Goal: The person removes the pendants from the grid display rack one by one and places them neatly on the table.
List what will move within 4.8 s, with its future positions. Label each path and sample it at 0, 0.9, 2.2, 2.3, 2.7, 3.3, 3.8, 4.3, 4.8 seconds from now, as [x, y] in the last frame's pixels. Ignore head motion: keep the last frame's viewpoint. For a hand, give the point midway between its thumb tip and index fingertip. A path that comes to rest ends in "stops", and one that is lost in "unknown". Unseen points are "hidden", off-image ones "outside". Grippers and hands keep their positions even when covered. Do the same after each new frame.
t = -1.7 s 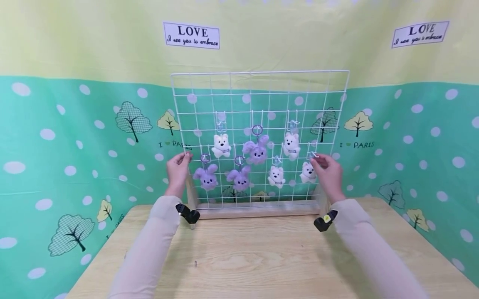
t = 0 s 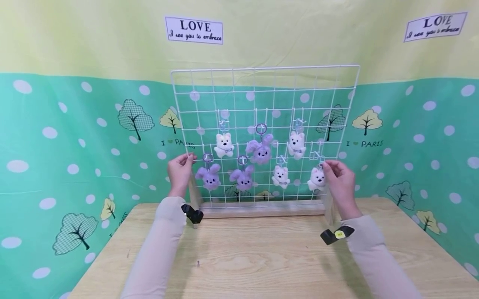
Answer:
white plush bear pendant: [317, 179] [280, 205] [232, 241] [230, 243] [227, 246] [229, 237] [229, 243] stops
right hand: [323, 163] [283, 189] [229, 227] [227, 229] [223, 232] [226, 223] [227, 229] [227, 230] [230, 220]

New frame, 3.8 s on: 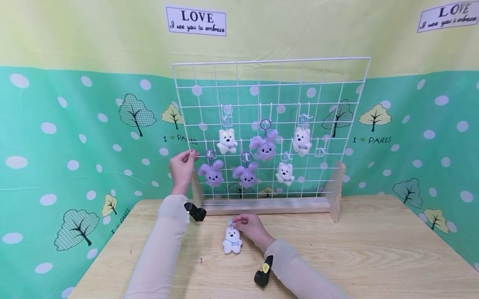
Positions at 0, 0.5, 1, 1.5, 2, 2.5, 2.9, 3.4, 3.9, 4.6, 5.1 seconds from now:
right hand: [230, 226] [230, 228] [233, 218] [250, 198] [278, 178] [293, 169] [290, 161] [284, 158] stops

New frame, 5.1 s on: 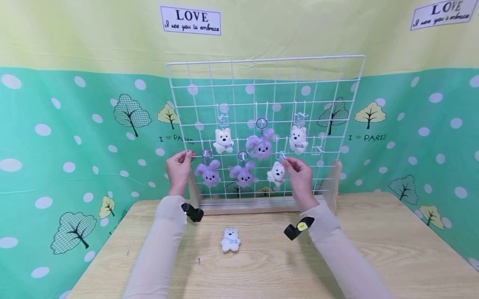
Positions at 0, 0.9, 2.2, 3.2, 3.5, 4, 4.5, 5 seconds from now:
white plush bear pendant: [277, 173] [277, 184] [264, 240] [256, 244] [255, 242] stops
right hand: [282, 159] [282, 168] [263, 223] [254, 228] stops

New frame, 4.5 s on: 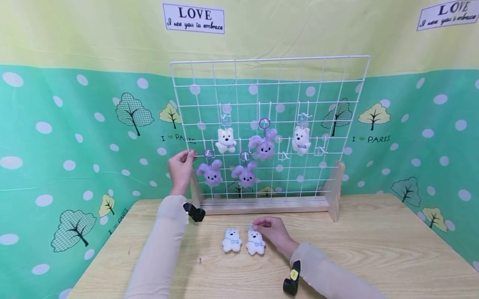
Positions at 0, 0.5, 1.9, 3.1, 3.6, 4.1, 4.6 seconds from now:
right hand: [251, 229] [253, 226] [298, 161] [304, 118] stops

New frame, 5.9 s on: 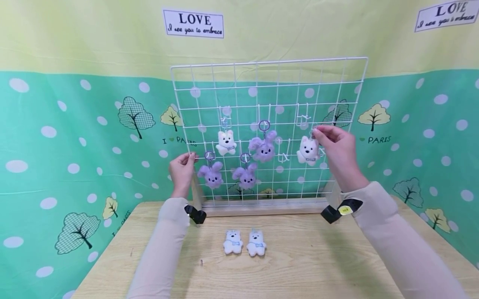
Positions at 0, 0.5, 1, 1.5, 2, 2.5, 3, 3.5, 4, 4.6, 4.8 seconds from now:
white plush bear pendant: [308, 151] [306, 171] [301, 189] [293, 215] [287, 237] [280, 249] [279, 245] stops
right hand: [312, 129] [311, 150] [304, 172] [296, 200] [288, 221] [281, 232] [278, 226] [276, 226] [275, 226] stops

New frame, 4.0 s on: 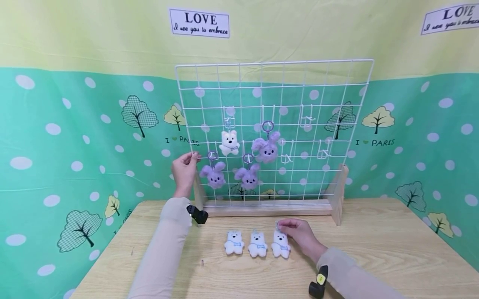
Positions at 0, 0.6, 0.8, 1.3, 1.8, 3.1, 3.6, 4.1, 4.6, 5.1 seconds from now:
right hand: [276, 228] [275, 229] [275, 230] [276, 223] [287, 192] [277, 132] [272, 126] [270, 126] stops

